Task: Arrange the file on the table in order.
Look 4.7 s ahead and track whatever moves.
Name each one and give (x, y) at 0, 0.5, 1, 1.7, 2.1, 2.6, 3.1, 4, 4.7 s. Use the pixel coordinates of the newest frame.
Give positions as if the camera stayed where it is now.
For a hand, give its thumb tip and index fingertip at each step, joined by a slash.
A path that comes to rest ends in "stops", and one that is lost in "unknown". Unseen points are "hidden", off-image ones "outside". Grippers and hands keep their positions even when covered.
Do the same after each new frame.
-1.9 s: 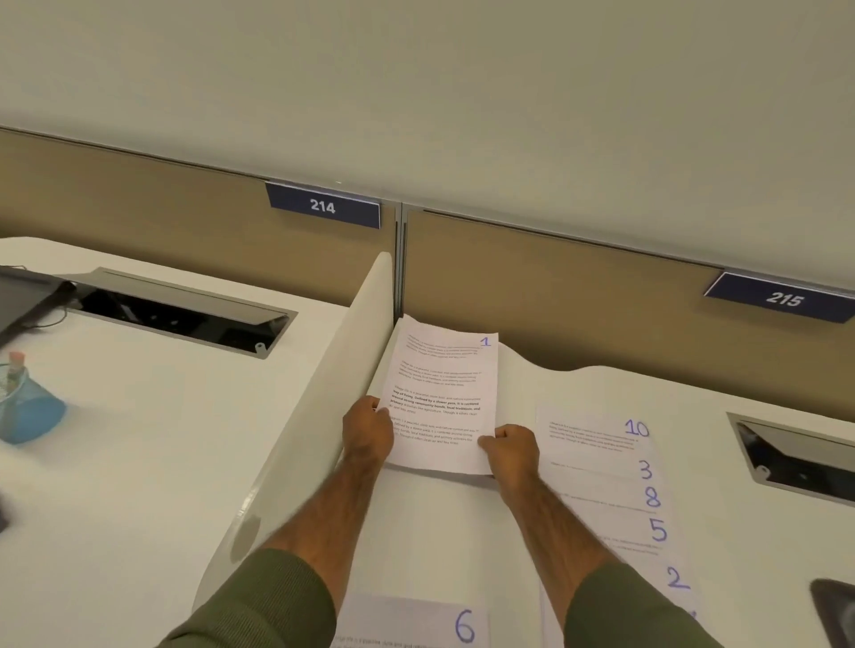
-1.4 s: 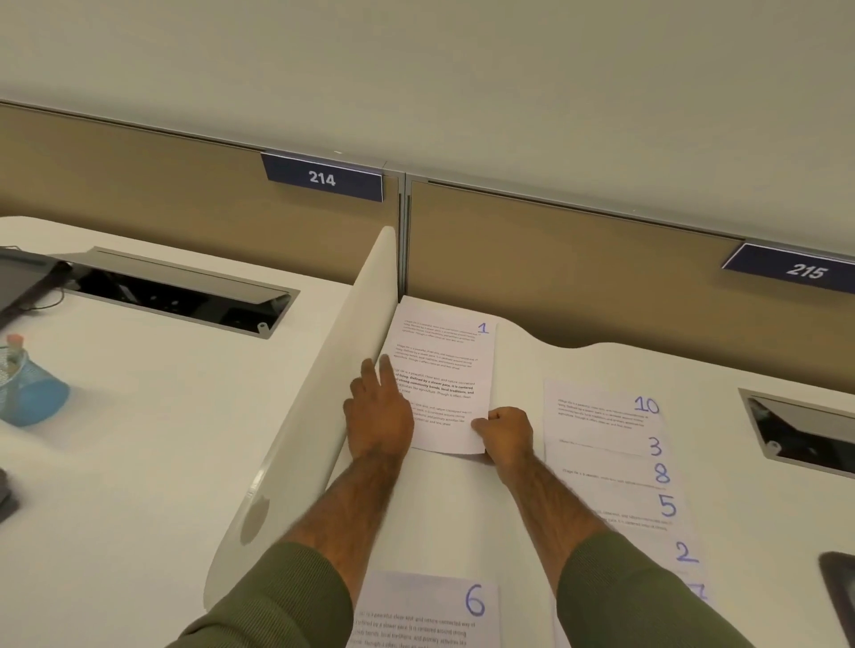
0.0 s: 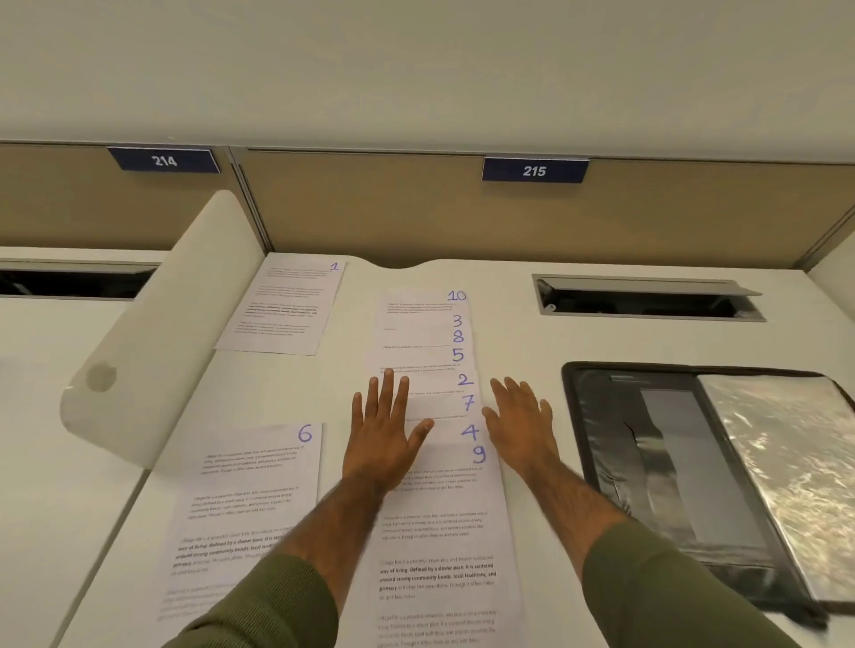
printed sheet numbered 2: (430, 382) (430, 382) (429, 377) (457, 371) (513, 374) (574, 313) (448, 313) (277, 323) (285, 322)
left hand: (428, 419)/(399, 375) (437, 421)/(411, 380) (437, 425)/(410, 384) (437, 423)/(410, 383) (437, 418)/(410, 382) (462, 335)/(453, 326) (373, 299)/(379, 321) (225, 310)/(234, 313) (237, 306)/(239, 299)
right hand: (487, 404)/(498, 377) (473, 381)/(470, 358) (467, 373)/(473, 376) (499, 396)/(497, 394) (565, 337)/(564, 342) (640, 268)/(637, 278) (507, 269)/(503, 274) (323, 324)/(317, 324) (326, 324)/(321, 325)

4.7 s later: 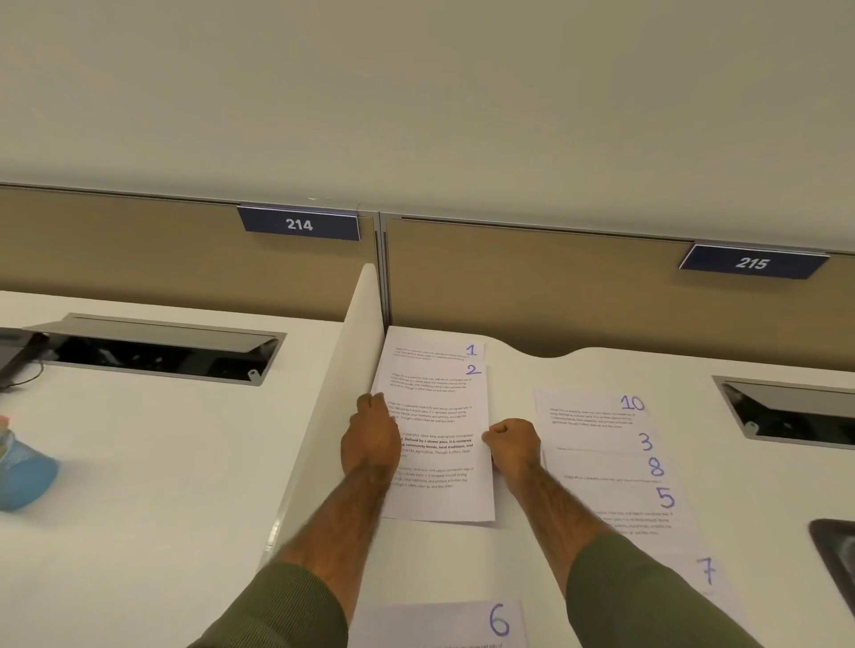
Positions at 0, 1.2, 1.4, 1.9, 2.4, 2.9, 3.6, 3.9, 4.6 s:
printed sheet numbered 3: (597, 440) (597, 440) (597, 440) (597, 440) (597, 440) (597, 440) (597, 440) (612, 442) (644, 433)
left hand: (388, 417)/(385, 404) (668, 610)/(592, 531) outside/(676, 593) outside/(684, 545) (699, 519)/(629, 454) (655, 481)/(603, 433) (654, 491)/(599, 443) stops
right hand: (489, 441)/(487, 444) (754, 609)/(746, 584) outside/(845, 604) (830, 604)/(821, 548) (711, 467)/(694, 444) (656, 431)/(646, 418) (654, 433)/(646, 414) (647, 423)/(653, 434) (688, 420)/(705, 426)

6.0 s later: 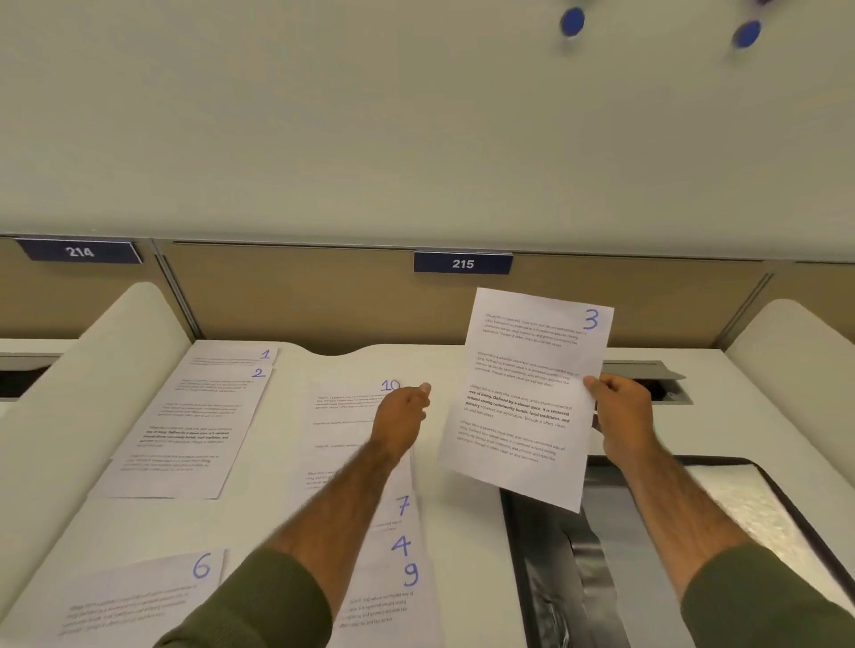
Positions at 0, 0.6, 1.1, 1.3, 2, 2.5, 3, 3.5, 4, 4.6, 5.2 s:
printed sheet numbered 3: (526, 397) (291, 470) (165, 494) (155, 486) (167, 468) (169, 467) (148, 467) (166, 470) stops
left hand: (425, 388)/(432, 402) (205, 465)/(207, 482) (91, 490)/(104, 497) (82, 477)/(103, 478) (91, 454)/(102, 452) (105, 458)/(116, 453) (152, 478)/(150, 451) (296, 566)/(279, 508) (343, 615)/(310, 555) (366, 605)/(334, 548) (366, 604)/(334, 547)
right hand: (583, 383)/(577, 392) (351, 468)/(348, 468) (236, 497)/(222, 500) (225, 490)/(211, 490) (225, 477)/(213, 476) (221, 471)/(212, 477) (255, 486)/(265, 490) (418, 532)/(425, 509) (435, 551)/(432, 520) (427, 535)/(425, 519) (422, 533)/(418, 527)

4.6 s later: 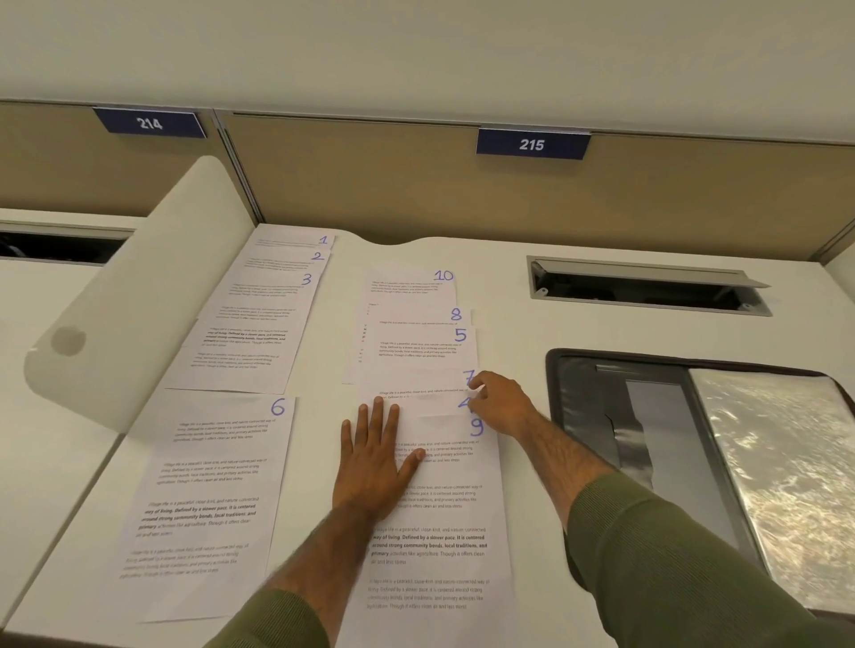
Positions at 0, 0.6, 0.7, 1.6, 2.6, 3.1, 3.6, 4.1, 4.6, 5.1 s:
printed sheet numbered 4: (430, 406) (432, 405) (431, 404) (454, 401) (674, 403) (397, 361) (235, 362) (225, 355) stops
left hand: (418, 448)/(391, 403) (418, 448)/(391, 402) (419, 448)/(392, 402) (416, 448)/(383, 403) (537, 372)/(530, 359) (316, 347)/(328, 364) (162, 343)/(168, 357) (157, 330)/(170, 333) (173, 335)/(182, 335) (194, 352)/(193, 338)
right hand: (474, 403)/(473, 391) (470, 401)/(466, 398) (465, 401)/(468, 402) (512, 439)/(513, 441) (787, 342)/(780, 336) (475, 341)/(469, 342) (288, 369)/(284, 373) (277, 360)/(269, 361) (283, 362)/(272, 359) (285, 376)/(276, 371)

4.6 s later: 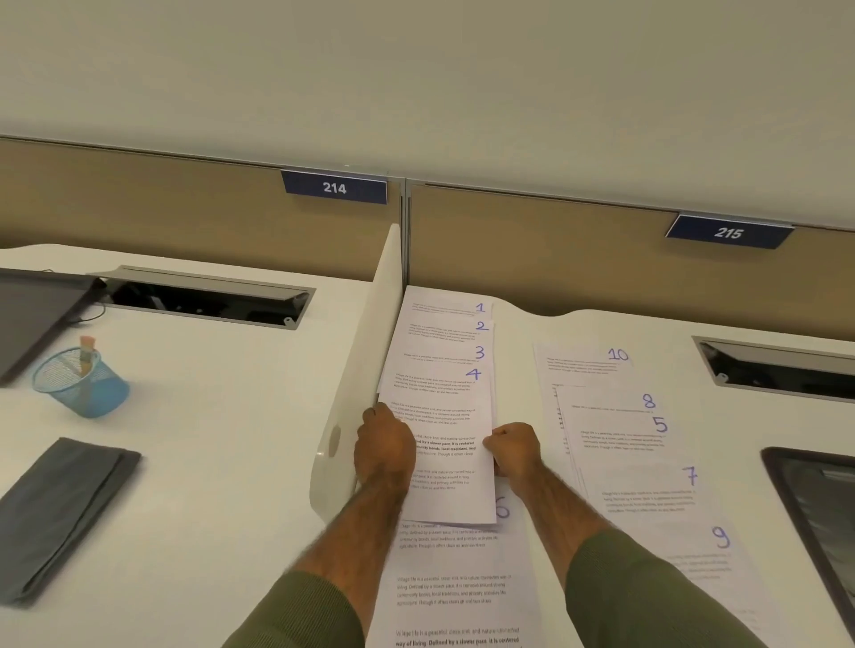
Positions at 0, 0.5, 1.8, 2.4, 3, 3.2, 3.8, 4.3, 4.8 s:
printed sheet numbered 5: (624, 441) (624, 441) (624, 441) (624, 441) (653, 434) (665, 437) (726, 464) outside outside
left hand: (391, 423)/(390, 420) (410, 442)/(397, 423) (693, 503)/(630, 447) (665, 475)/(617, 431) (655, 477)/(617, 431) (659, 477)/(616, 431) (671, 478)/(612, 433) (784, 432)/(744, 417) outside
right hand: (494, 454)/(494, 454) (501, 471)/(498, 467) (725, 485)/(722, 464) (674, 432)/(662, 408) (697, 416)/(719, 420) (708, 433)/(709, 435) (779, 443)/(784, 450) outside outside

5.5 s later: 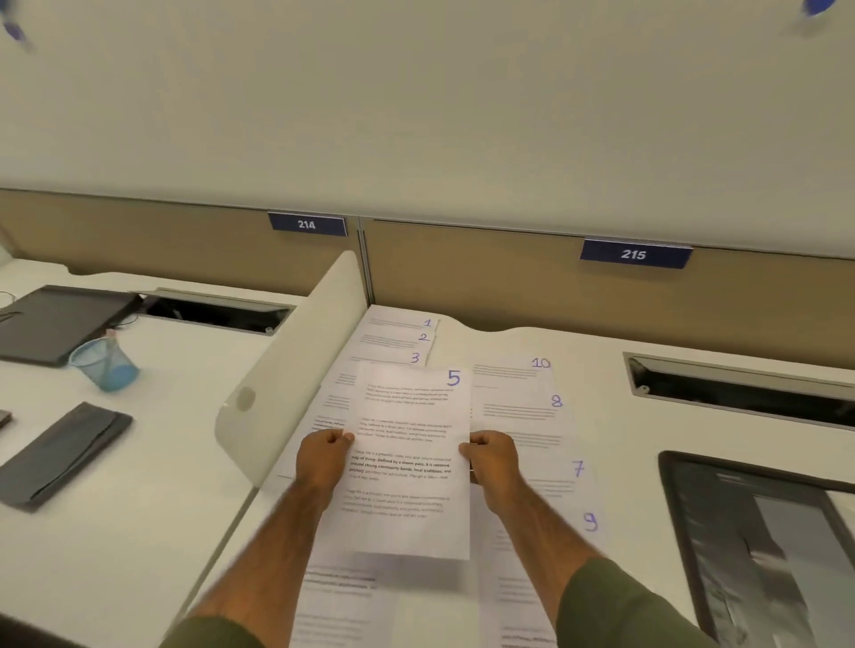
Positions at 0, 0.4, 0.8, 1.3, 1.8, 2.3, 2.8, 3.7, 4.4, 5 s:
printed sheet numbered 5: (407, 458) (343, 465) (340, 462) (336, 463) stops
printed sheet numbered 6: (342, 599) (342, 599) (342, 599) (342, 599) (342, 599) (343, 580) (374, 609) (404, 626) (429, 546) (339, 519)
left hand: (347, 438)/(351, 454) (288, 441)/(294, 450) (286, 433)/(296, 429) (310, 469)/(312, 443) (333, 514)/(333, 469) (359, 585)/(367, 524) (392, 628)/(403, 554) (439, 635)/(440, 571) (372, 520)/(361, 544) (275, 491)/(262, 508)
right hand: (464, 455)/(456, 453) (394, 462)/(383, 461) (389, 463)/(383, 462) (382, 462)/(376, 461) (397, 477)/(411, 467) (379, 511)/(401, 466) (415, 536)/(429, 489) (471, 595)/(474, 595) (498, 529)/(500, 537) (386, 500)/(383, 501)

